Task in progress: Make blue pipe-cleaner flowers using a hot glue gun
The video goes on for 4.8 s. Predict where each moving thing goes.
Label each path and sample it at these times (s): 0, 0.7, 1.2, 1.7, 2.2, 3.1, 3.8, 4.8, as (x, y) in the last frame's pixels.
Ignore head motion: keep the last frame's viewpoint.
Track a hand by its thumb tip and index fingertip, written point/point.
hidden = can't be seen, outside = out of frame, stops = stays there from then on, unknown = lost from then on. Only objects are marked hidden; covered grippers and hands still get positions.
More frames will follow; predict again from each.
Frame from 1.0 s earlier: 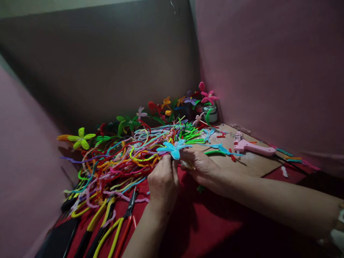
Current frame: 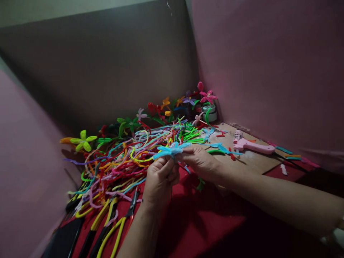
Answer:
blue pipe-cleaner flower: (173, 150) (173, 148) (174, 147) (178, 148) (174, 147) (176, 150) (175, 148) (179, 147)
left hand: (175, 157)/(173, 165) (174, 159)/(176, 167) (176, 155)/(176, 163) (178, 156)/(181, 164) (177, 159)/(177, 163) (180, 160)/(181, 168) unknown
right hand: (177, 158)/(175, 161) (179, 156)/(173, 158) (178, 154)/(174, 154) (180, 154)/(181, 159) (178, 159)/(175, 158) (180, 154)/(181, 163) (179, 156)/(176, 155) (181, 152)/(183, 157)

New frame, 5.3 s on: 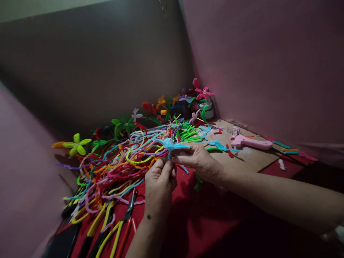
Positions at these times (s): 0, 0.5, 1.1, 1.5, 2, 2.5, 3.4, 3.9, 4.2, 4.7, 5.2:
blue pipe-cleaner flower: (170, 147) (171, 147) (172, 147) (173, 147) (173, 147) (172, 146) (173, 146) (173, 146) (175, 149) (176, 146) (176, 154)
left hand: (175, 159)/(172, 170) (174, 161)/(177, 166) (176, 161)/(176, 172) (174, 160)/(176, 166) (176, 163)/(177, 167) (172, 160)/(174, 165) (174, 160)/(176, 165) (177, 165)/(178, 163) (178, 165)/(178, 159) (161, 170)/(167, 175) (181, 160)/(176, 167)
right hand: (174, 158)/(173, 157) (175, 154)/(175, 159) (174, 154)/(173, 157) (176, 157)/(177, 162) (175, 155)/(174, 155) (174, 156)/(175, 162) (175, 156)/(175, 163) (175, 156)/(173, 160) (176, 155)/(173, 160) (181, 151)/(175, 154) (181, 156)/(179, 159)

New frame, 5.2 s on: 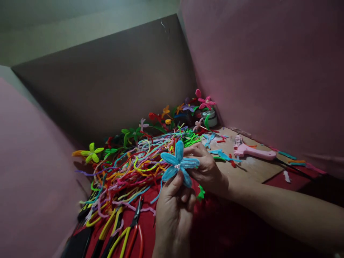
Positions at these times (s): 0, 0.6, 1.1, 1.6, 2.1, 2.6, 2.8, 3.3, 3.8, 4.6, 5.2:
blue pipe-cleaner flower: (178, 166) (178, 164) (178, 162) (179, 162) (179, 164) (175, 163) (177, 161) (178, 161) (182, 150) (179, 153) (179, 155)
right hand: (183, 167)/(181, 170) (182, 168)/(180, 171) (182, 166)/(179, 170) (183, 165)/(180, 169) (182, 168)/(180, 170) (182, 169)/(183, 175) (182, 170)/(182, 173) (183, 168)/(181, 175) (182, 157)/(181, 158) (178, 169)/(175, 163) (179, 166)/(175, 165)

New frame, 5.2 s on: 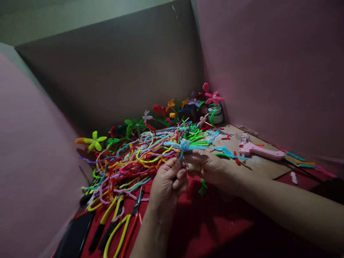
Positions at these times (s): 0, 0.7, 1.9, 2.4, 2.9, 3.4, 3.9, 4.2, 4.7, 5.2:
left hand: (182, 160)/(182, 165) (185, 166)/(187, 163) (176, 159)/(175, 170) (166, 160)/(172, 174) (167, 165)/(184, 172) (197, 167)/(196, 179) (189, 165)/(180, 154) (186, 163)/(186, 162) (188, 161)/(186, 159) unknown
right hand: (183, 159)/(179, 158) (184, 158)/(188, 161) (187, 161)/(188, 165) (186, 158)/(186, 161) (187, 155)/(188, 159) (187, 155)/(189, 151) (189, 150)/(187, 149) (188, 152)/(187, 152) (188, 152)/(188, 153) (186, 154)/(185, 155)

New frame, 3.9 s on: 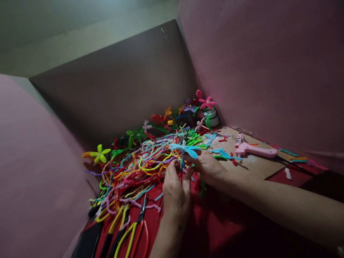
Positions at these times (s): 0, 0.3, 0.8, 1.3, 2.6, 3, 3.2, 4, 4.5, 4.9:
blue pipe-cleaner flower: (184, 150) (184, 151) (186, 151) (182, 151) (169, 150) (171, 150) (169, 154) (172, 154) stops
left hand: (187, 170)/(178, 160) (184, 168)/(185, 167) (185, 166)/(185, 164) unknown
right hand: (184, 156)/(183, 155) (184, 157)/(184, 158) (184, 157)/(185, 158) (182, 159)/(182, 161) (169, 159)/(169, 160) (171, 160)/(172, 167) (171, 164)/(172, 170) (171, 165)/(169, 163) (172, 163)/(169, 165) (173, 163)/(174, 167)

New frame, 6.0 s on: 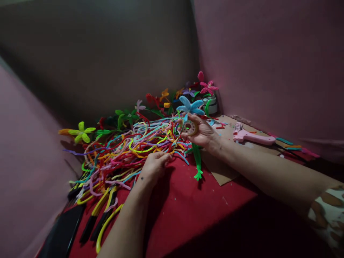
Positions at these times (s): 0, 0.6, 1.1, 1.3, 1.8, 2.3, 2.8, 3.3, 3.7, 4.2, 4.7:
blue pipe-cleaner flower: (190, 108) (193, 104) (190, 105) (188, 108) (186, 110) (180, 116) (171, 134) (167, 133) (168, 133) (170, 134) (166, 134)
small roll of floral tape: (190, 128) (191, 123) (190, 126) (190, 126) (188, 129) (185, 133) (182, 142) (179, 150) (181, 150) (182, 151) hidden
green pipe-cleaner leaf piece: (197, 161) (196, 149) (198, 136) stops
left hand: (175, 156)/(174, 161) (195, 164)/(197, 165) (188, 158)/(187, 152) (182, 157)/(184, 155) (180, 158)/(182, 159) unknown
right hand: (187, 116)/(185, 117) (191, 111)/(188, 111) (190, 115)/(185, 114) (188, 116)/(184, 116) (186, 118)/(181, 119) (179, 125)/(176, 125) (170, 141)/(169, 147) (170, 144)/(169, 148) (170, 145)/(172, 151) (170, 145)/(172, 145) (166, 146)/(165, 147)

